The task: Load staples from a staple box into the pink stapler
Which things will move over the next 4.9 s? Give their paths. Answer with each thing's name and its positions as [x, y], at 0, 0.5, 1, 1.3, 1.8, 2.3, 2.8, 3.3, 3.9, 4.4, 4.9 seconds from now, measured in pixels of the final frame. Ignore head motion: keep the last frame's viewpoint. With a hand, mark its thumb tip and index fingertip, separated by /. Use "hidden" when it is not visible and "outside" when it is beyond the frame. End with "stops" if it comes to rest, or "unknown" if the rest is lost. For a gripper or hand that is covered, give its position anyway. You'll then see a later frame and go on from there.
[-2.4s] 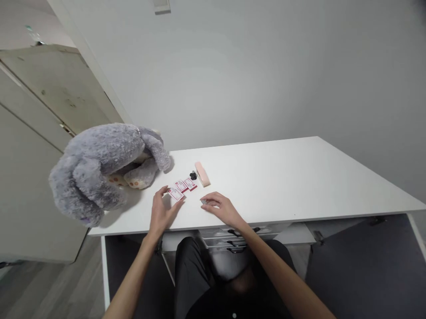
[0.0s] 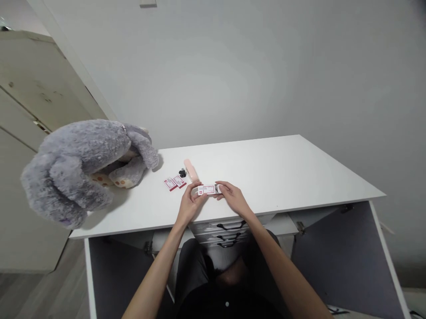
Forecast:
red and white staple box: [207, 190] [208, 189] [210, 190] [210, 191] [208, 190] [207, 191] [208, 192] [208, 192] [194, 192] [165, 197] [165, 197]
left hand: [207, 194]/[201, 185] [208, 194]/[202, 185] [212, 196]/[208, 188] [212, 196]/[208, 188] [209, 195]/[206, 188] [209, 195]/[206, 188] [209, 195]/[207, 188] [209, 195]/[207, 189] [194, 197]/[191, 190] [160, 199]/[150, 191] [156, 203]/[147, 213]
right hand: [219, 185]/[215, 183] [219, 186]/[216, 184] [218, 187]/[213, 183] [213, 192]/[213, 183] [217, 189]/[215, 185] [218, 185]/[214, 184] [216, 187]/[213, 184] [217, 188]/[214, 186] [215, 190]/[209, 187] [214, 191]/[210, 191] [214, 192]/[211, 194]

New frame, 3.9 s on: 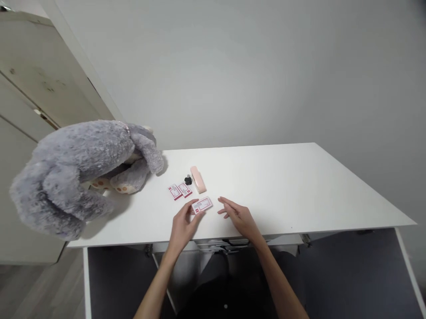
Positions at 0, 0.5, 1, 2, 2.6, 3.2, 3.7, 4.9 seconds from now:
pink stapler: [198, 179] [198, 179] [198, 179] [198, 182] [230, 197] [233, 202] [234, 201] [230, 207]
red and white staple box: [202, 206] [170, 207] [170, 207] [170, 207] [170, 207] [188, 209] [219, 208] [178, 203]
left hand: [202, 211]/[199, 201] [165, 209]/[155, 199] [161, 214]/[151, 226] [162, 220]/[157, 228] [174, 213]/[162, 205] [192, 218]/[178, 201] [220, 218]/[214, 197] [222, 212]/[222, 207]
right hand: [225, 205]/[218, 198] [225, 206]/[220, 204] [225, 207]/[221, 207] [195, 193]/[203, 179] [225, 207]/[234, 194] [241, 202]/[238, 200] [241, 202]/[238, 201] [237, 214]/[232, 204]

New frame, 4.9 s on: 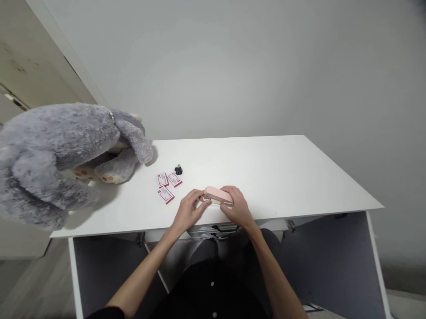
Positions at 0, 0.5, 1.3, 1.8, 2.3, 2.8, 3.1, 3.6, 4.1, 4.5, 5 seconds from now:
pink stapler: [218, 196] [221, 198] [232, 200] [228, 192] stops
red and white staple box: [166, 194] [166, 194] [166, 194] [166, 194] [166, 194] [166, 194] [166, 194] [166, 194] [166, 194] [167, 195] [182, 203]
left hand: [209, 201]/[210, 196] [215, 203]/[211, 204] [222, 207]/[218, 201] [208, 196]/[204, 188] [184, 212]/[171, 223] [186, 215]/[172, 226] [187, 216]/[173, 226] [187, 216]/[173, 225] [172, 205]/[165, 200] [171, 203]/[157, 191] [184, 213]/[173, 196]
right hand: [224, 203]/[219, 193] [217, 201]/[219, 198] [262, 184]/[261, 181] [262, 189]/[260, 188] [260, 198]/[259, 203] [262, 199]/[260, 203] [263, 199]/[259, 203] [262, 198]/[258, 203] [261, 198]/[257, 203] [261, 198]/[256, 202] [223, 207]/[219, 214]

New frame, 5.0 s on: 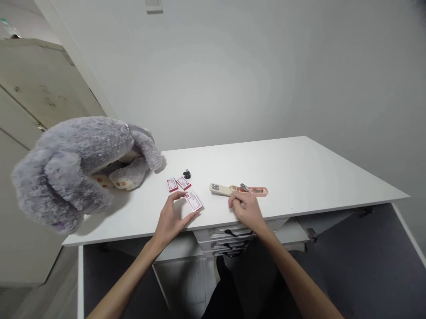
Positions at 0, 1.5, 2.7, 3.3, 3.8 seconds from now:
left hand: [195, 211]/[184, 194] [195, 211]/[188, 197] [189, 205]/[191, 198] stops
right hand: [235, 202]/[231, 210] [200, 205]/[198, 204] [208, 201]/[204, 203] [208, 198]/[205, 200] [208, 196]/[208, 197]

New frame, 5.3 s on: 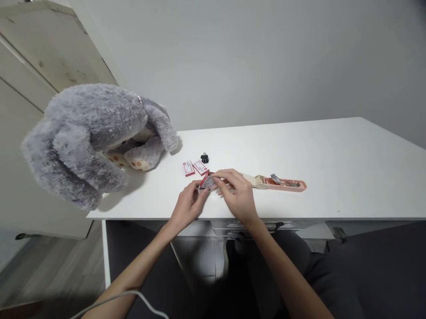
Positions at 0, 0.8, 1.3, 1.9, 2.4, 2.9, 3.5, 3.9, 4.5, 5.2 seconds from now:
red and white staple box: [208, 182] [213, 178] [213, 180] [221, 176] [217, 181] [216, 183] [199, 179] [192, 181] stops
silver strip of staples: hidden hidden hidden hidden hidden hidden [206, 189] [206, 189] [208, 189] [297, 165]
left hand: [208, 190]/[207, 185] [203, 188]/[203, 182] [203, 188]/[203, 187] [200, 188]/[200, 188] [202, 187]/[203, 187] [204, 189]/[201, 193] [188, 179]/[190, 189] [181, 180]/[182, 187] [184, 181]/[180, 186] [231, 199]/[238, 178]
right hand: [217, 178]/[209, 178] [222, 176]/[220, 177] [221, 178]/[219, 180] [232, 173]/[230, 174] [228, 174]/[227, 176] [226, 176]/[224, 170] [216, 182]/[212, 178] [207, 193]/[207, 184] [210, 190]/[208, 190] [298, 166]/[294, 164]

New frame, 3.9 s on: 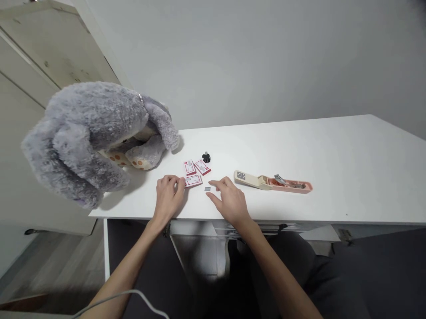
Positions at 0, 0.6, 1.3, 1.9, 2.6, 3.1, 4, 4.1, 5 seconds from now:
pink stapler: [272, 183] [272, 183] [272, 183] [271, 183] [269, 183] [277, 182] [253, 180] [252, 180] [265, 174]
silver strip of staples: [208, 189] [209, 189] [303, 166] [284, 174] [280, 175] hidden hidden hidden hidden
left hand: [182, 179]/[183, 187] [184, 180]/[181, 186] [233, 200]/[240, 178] [233, 201]/[242, 186] [232, 201]/[241, 186] [232, 201]/[244, 186] [233, 203]/[244, 188] [233, 203]/[244, 188] [202, 183]/[202, 168]
right hand: [209, 193]/[208, 184] [211, 190]/[209, 190] [304, 167]/[300, 164] [290, 176]/[282, 173] [281, 180]/[276, 176] [302, 179]/[308, 162] [246, 181]/[243, 171] [249, 183]/[245, 168] [259, 189]/[262, 166]

